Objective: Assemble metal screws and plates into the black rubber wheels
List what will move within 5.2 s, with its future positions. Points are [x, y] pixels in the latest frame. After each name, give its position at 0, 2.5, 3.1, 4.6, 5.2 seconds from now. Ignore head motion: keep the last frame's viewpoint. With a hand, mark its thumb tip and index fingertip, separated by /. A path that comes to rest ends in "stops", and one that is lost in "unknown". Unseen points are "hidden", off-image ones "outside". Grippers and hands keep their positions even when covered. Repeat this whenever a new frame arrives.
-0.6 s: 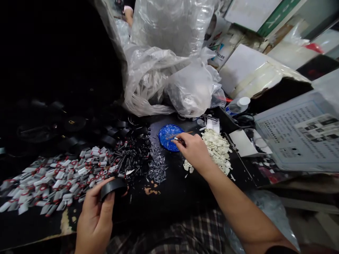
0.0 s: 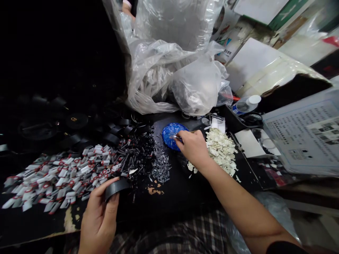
black wheel: [118, 188] hidden [117, 219] [140, 209] [132, 206]
small screwdriver: [179, 139] hidden hidden [168, 199] [156, 203]

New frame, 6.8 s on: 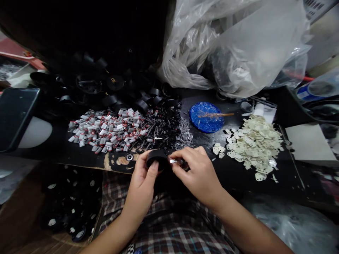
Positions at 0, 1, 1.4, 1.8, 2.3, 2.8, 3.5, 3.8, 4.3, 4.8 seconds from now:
black wheel: [158, 159] [169, 161] [172, 156] [171, 154] [168, 156] [170, 162] hidden hidden hidden hidden
black wheel: hidden hidden hidden hidden hidden hidden hidden hidden [114, 127] [132, 164]
small screwdriver: [179, 162] [176, 172] [228, 151] [197, 165] [186, 172] [186, 179] [172, 170] [173, 180] [169, 164] [157, 157]
small cream plate: hidden hidden [218, 145] [182, 161] [175, 160] [172, 163] hidden hidden hidden hidden
left hand: [157, 161]/[155, 151] [170, 171]/[167, 160] [170, 159]/[169, 152] [167, 159]/[173, 153] [167, 160]/[166, 152] [171, 163]/[165, 160] [83, 196]/[76, 183] [103, 108]/[105, 98] [107, 128]/[110, 124] [127, 163]/[130, 157]
right hand: [174, 162]/[172, 163] [176, 165]/[176, 168] [223, 147]/[222, 149] [183, 163]/[184, 166] [177, 165]/[176, 166] [177, 167]/[172, 169] [156, 171]/[152, 177] [155, 176]/[154, 184] [149, 165]/[147, 156] [142, 157]/[143, 155]

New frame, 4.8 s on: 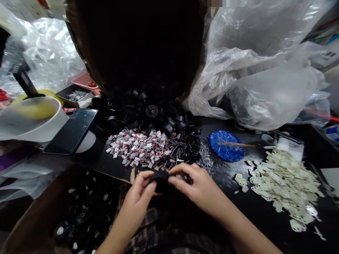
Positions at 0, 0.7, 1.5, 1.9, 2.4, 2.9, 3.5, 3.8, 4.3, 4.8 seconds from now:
black wheel: [160, 181] [152, 169] [153, 165] [153, 165] [156, 169] [166, 171] [172, 175] [169, 175] [173, 167] [174, 170]
small screwdriver: [183, 178] [178, 166] [171, 165] [169, 166] [181, 170] [192, 175] [200, 178] [199, 179] [240, 150] [243, 152]
small grey metal pin: hidden hidden hidden hidden [170, 165] [178, 169] [184, 173] [185, 173] [233, 147] [229, 147]
left hand: [157, 179]/[158, 174] [153, 169]/[152, 161] [154, 164]/[154, 158] [153, 165]/[153, 160] [155, 168]/[157, 163] [167, 171]/[169, 166] [169, 176]/[169, 169] [172, 174]/[166, 166] [176, 167]/[170, 160] [177, 169]/[171, 162]
right hand: [170, 176]/[170, 174] [170, 163]/[168, 162] [171, 165]/[170, 163] [169, 166]/[171, 165] [171, 169]/[171, 169] [181, 172]/[179, 171] [188, 174]/[186, 169] [188, 177]/[189, 178] [235, 147]/[236, 148] [235, 148]/[235, 150]

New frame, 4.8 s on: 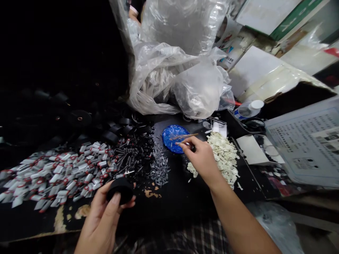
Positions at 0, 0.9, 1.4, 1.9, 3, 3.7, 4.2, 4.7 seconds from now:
black wheel: [120, 191] [135, 193] [130, 211] [123, 238] [113, 205] [122, 211] [126, 216] [129, 212]
small screwdriver: [188, 146] [171, 186] hidden hidden [146, 191] [158, 210] [153, 223] [152, 224]
small grey metal pin: [177, 144] [147, 186] hidden hidden hidden hidden hidden hidden
left hand: [121, 190]/[118, 180] [130, 199]/[135, 186] unknown
right hand: [181, 144]/[182, 146] [154, 192]/[153, 193] unknown

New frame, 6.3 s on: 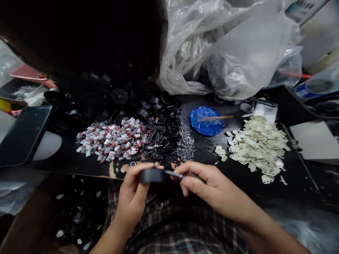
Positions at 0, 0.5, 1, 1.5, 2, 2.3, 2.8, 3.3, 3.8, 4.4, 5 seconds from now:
black wheel: [152, 176] [160, 171] [158, 165] [164, 162] [175, 166] [174, 164] [174, 162] [164, 157] [169, 163] [153, 184] hidden
small screwdriver: [179, 175] [199, 164] [188, 165] [196, 171] [188, 172] [220, 163] [225, 159] [193, 170] [189, 175] [174, 193] [177, 179]
small cream plate: hidden hidden hidden hidden hidden hidden [210, 155] [175, 165] [173, 166] [154, 187] hidden
left hand: [151, 174]/[152, 167] [157, 166]/[159, 162] [159, 164]/[161, 159] [163, 166]/[163, 156] [177, 175]/[175, 164] [172, 170]/[168, 162] [171, 166]/[171, 160] [159, 162]/[166, 158] [169, 170]/[168, 160] [148, 189]/[148, 181] [91, 115]/[88, 111]
right hand: [180, 177]/[174, 180] [193, 161]/[189, 161] [182, 161]/[184, 165] [179, 167]/[179, 171] [178, 168]/[177, 171] [205, 155]/[200, 155] [210, 156]/[211, 157] [179, 168]/[177, 168] [179, 170]/[173, 170] [161, 194]/[159, 197] [160, 179]/[160, 185]

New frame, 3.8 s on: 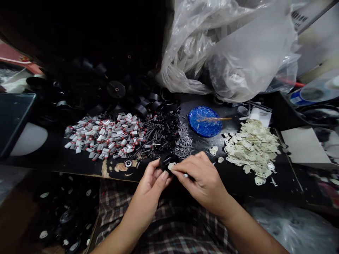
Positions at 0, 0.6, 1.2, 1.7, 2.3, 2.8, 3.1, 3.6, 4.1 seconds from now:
black wheel: [168, 163] [150, 184] hidden hidden hidden hidden hidden hidden hidden
black wheel: hidden hidden hidden [73, 110] [143, 170] [130, 158] [127, 157] [122, 165] [133, 162]
small screwdriver: [189, 176] [173, 195] [176, 180] [166, 181] [165, 169] [149, 147] [160, 153] [171, 168] [173, 147]
small cream plate: [172, 167] [150, 188] hidden hidden hidden hidden hidden hidden hidden
small grey metal pin: hidden hidden hidden hidden hidden hidden [146, 152] [152, 167] hidden
left hand: [167, 170]/[166, 160] [144, 190]/[144, 181] [83, 107]/[80, 102] [85, 113]/[75, 101] [146, 182]/[141, 159] [121, 161]/[125, 155] [121, 162]/[123, 154] [121, 168]/[124, 157] [132, 164]/[136, 157]
right hand: [178, 170]/[172, 170] [159, 196]/[157, 200] [158, 179]/[157, 186] [149, 180]/[149, 188] [149, 169]/[149, 167] [149, 148]/[150, 149] [150, 154]/[150, 154] [156, 168]/[155, 168] [161, 145]/[159, 143]

